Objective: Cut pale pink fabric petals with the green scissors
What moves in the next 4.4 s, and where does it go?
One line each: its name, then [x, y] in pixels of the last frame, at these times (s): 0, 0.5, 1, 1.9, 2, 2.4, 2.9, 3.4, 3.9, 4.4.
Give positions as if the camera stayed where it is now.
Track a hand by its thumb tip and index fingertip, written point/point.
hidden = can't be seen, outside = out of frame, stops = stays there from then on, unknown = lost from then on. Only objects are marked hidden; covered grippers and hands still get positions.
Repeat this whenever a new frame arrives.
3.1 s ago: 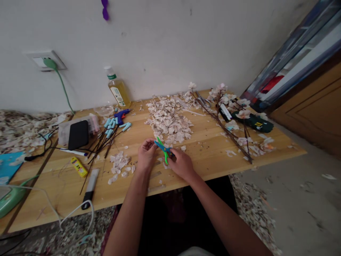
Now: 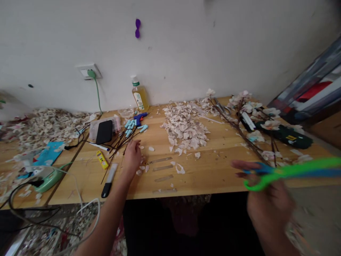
green and blue scissors: [282, 173] [223, 163] [218, 163] [212, 161] [211, 163] [202, 153] [192, 156] [183, 158] stops
pale pink fabric petal: hidden hidden hidden [182, 125] [181, 139] [192, 152] [185, 157] [172, 151] stops
left hand: [138, 147]/[142, 142] [150, 155]/[155, 149] [169, 136]/[170, 138] [186, 125]/[184, 124] [185, 137]/[182, 137] [187, 159]/[191, 157] [188, 156]/[185, 155] [174, 150]/[173, 151] [179, 152]/[176, 151] [181, 153]/[178, 152]
right hand: [240, 170]/[238, 163] [216, 168]/[216, 163] [213, 168]/[214, 164] [213, 169]/[214, 162] [209, 170]/[211, 163] [193, 156]/[194, 153] [191, 161]/[191, 155] [188, 167]/[186, 159] stops

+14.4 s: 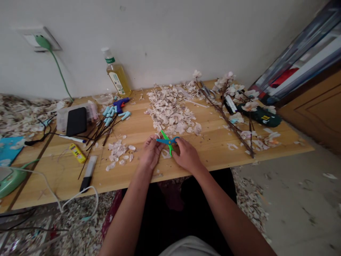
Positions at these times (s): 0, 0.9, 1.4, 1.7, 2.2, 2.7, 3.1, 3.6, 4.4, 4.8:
green and blue scissors: [168, 142] [168, 143] [187, 133] [184, 135] [181, 138] [199, 136] [196, 125] [206, 148] [189, 150] [176, 134]
pale pink fabric petal: [156, 139] [157, 138] [158, 137] [158, 137] [139, 142] [111, 151] hidden hidden hidden hidden
pale pink fabric petal: hidden hidden hidden hidden hidden hidden hidden [190, 151] [178, 156] [166, 142]
left hand: [157, 137]/[156, 138] [162, 138]/[160, 138] [157, 136]/[159, 133] [158, 137]/[159, 134] [141, 143]/[140, 142] [118, 146]/[117, 145] [148, 154]/[150, 146] [190, 158]/[188, 151] [154, 153]/[149, 142] [166, 142]/[165, 142]
right hand: [173, 150]/[173, 142] [173, 150]/[172, 147] [183, 140]/[181, 139] [180, 141]/[180, 139] [178, 144]/[177, 141] [196, 138]/[196, 133] [198, 129]/[199, 128] [195, 154]/[194, 154] [179, 156]/[181, 155] [171, 140]/[170, 139]

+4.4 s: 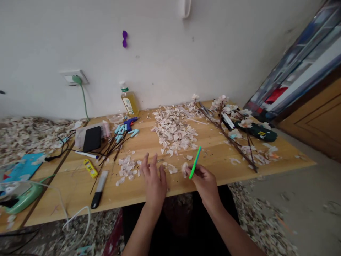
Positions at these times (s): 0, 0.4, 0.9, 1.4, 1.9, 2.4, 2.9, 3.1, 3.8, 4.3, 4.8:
green and blue scissors: [195, 164] [182, 149] [170, 157] [168, 161] [167, 161] [168, 162] [169, 158] [168, 160] stops
pale pink fabric petal: [185, 169] [173, 156] [161, 154] [158, 154] [157, 155] [158, 155] [159, 154] [158, 155] stops
left hand: [163, 166]/[159, 156] [173, 157]/[172, 156] [161, 154]/[158, 154] stops
right hand: [186, 169]/[187, 168] [178, 155]/[177, 153] [174, 166]/[172, 157] [172, 169]/[172, 167] [170, 169]/[171, 168] [173, 168]/[172, 169] [172, 167]/[171, 160] [172, 169]/[171, 165] stops

